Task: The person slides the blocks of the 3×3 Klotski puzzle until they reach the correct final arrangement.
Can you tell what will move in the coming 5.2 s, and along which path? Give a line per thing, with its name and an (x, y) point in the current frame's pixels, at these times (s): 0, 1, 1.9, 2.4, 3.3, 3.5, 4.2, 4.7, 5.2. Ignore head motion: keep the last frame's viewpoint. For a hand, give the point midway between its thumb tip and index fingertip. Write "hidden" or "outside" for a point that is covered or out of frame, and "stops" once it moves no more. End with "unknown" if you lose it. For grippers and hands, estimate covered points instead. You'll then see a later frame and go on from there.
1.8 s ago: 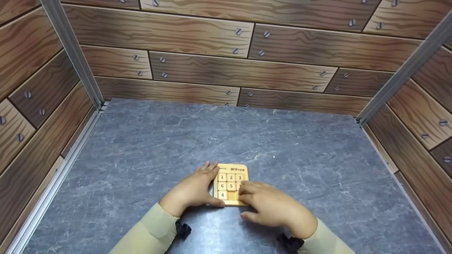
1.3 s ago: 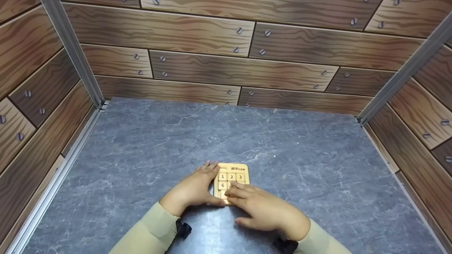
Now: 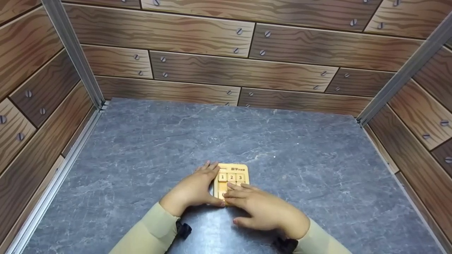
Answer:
wooden number 4 tile: hidden hidden (232, 186) hidden hidden hidden (231, 186) (223, 186) (223, 186)
wooden number 5 tile: (227, 186) (227, 186) (227, 186) (227, 186) (222, 186) (223, 190) (223, 194) stops
wooden number 6 tile: (222, 195) (223, 194) (223, 194) (223, 195) hidden hidden (232, 195) (232, 193) (232, 191)
right hand: (235, 209) (237, 205) (242, 201) (236, 210) (235, 207) (235, 208) (237, 202) (237, 207) (242, 203)

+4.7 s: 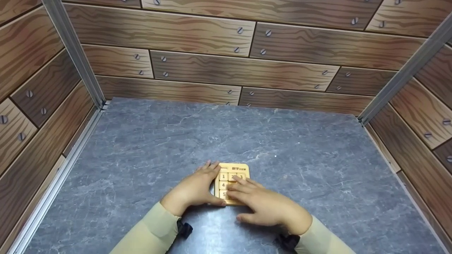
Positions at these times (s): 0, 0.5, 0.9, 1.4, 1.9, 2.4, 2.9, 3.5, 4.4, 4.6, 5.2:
wooden number 7 tile: hidden hidden hidden (242, 185) (241, 186) (243, 194) hidden hidden hidden hidden hidden
right hand: (238, 206) (243, 203) (245, 199) (246, 205) (246, 199) (249, 207) (244, 200) (244, 205) (237, 208) (239, 207) (235, 206)

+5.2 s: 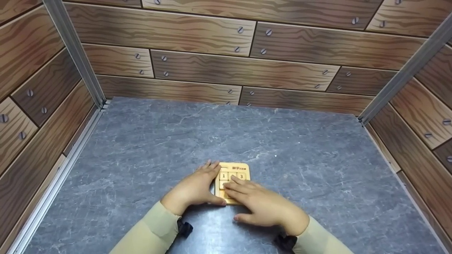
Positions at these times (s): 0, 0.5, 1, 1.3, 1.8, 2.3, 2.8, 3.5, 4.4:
wooden number 7 tile: hidden hidden hidden hidden hidden hidden hidden (241, 194) (233, 189)
wooden number 8 tile: hidden hidden hidden hidden (233, 185) (224, 185) stops
right hand: (235, 205) (235, 210) (235, 204) (235, 205) (241, 197) (237, 203) (244, 202) (249, 208) (245, 202)

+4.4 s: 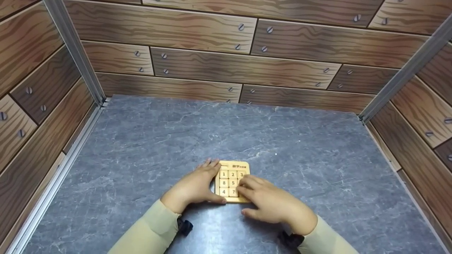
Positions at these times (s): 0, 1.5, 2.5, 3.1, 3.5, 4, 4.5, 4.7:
wooden number 4 tile: (224, 192) (224, 192) (230, 192) stops
wooden number 7 tile: (233, 192) (233, 192) (233, 192) (233, 192) (233, 189) (233, 186) stops
wooden number 8 tile: (224, 183) (224, 183) (224, 183) (224, 183) (224, 183) (224, 192) stops
right hand: (245, 201) (244, 203) (240, 205) (241, 199) (235, 201) (235, 205) (242, 193) (240, 196)

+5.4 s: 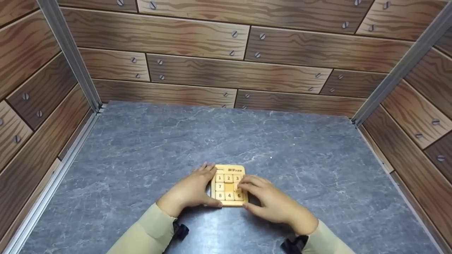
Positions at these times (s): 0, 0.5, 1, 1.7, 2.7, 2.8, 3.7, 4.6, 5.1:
wooden number 4 tile: (230, 195) (229, 195) (229, 186) stops
wooden number 8 tile: (220, 195) (220, 195) (220, 195) (220, 195) (222, 195) (225, 195) (230, 195) stops
right hand: (246, 196) (241, 208) (241, 199) (238, 199) (236, 206) (238, 205) (241, 204) (241, 204) (237, 199)

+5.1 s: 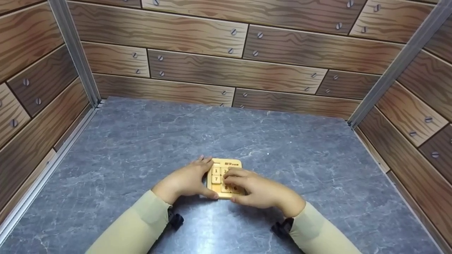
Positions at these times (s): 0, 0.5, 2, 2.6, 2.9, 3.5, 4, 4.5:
wooden number 4 tile: (225, 180) (225, 180) (225, 180) (225, 179) (217, 179) stops
right hand: (233, 192) (228, 192) (236, 188) (236, 189) (230, 190) (229, 190) (233, 189) (241, 187)

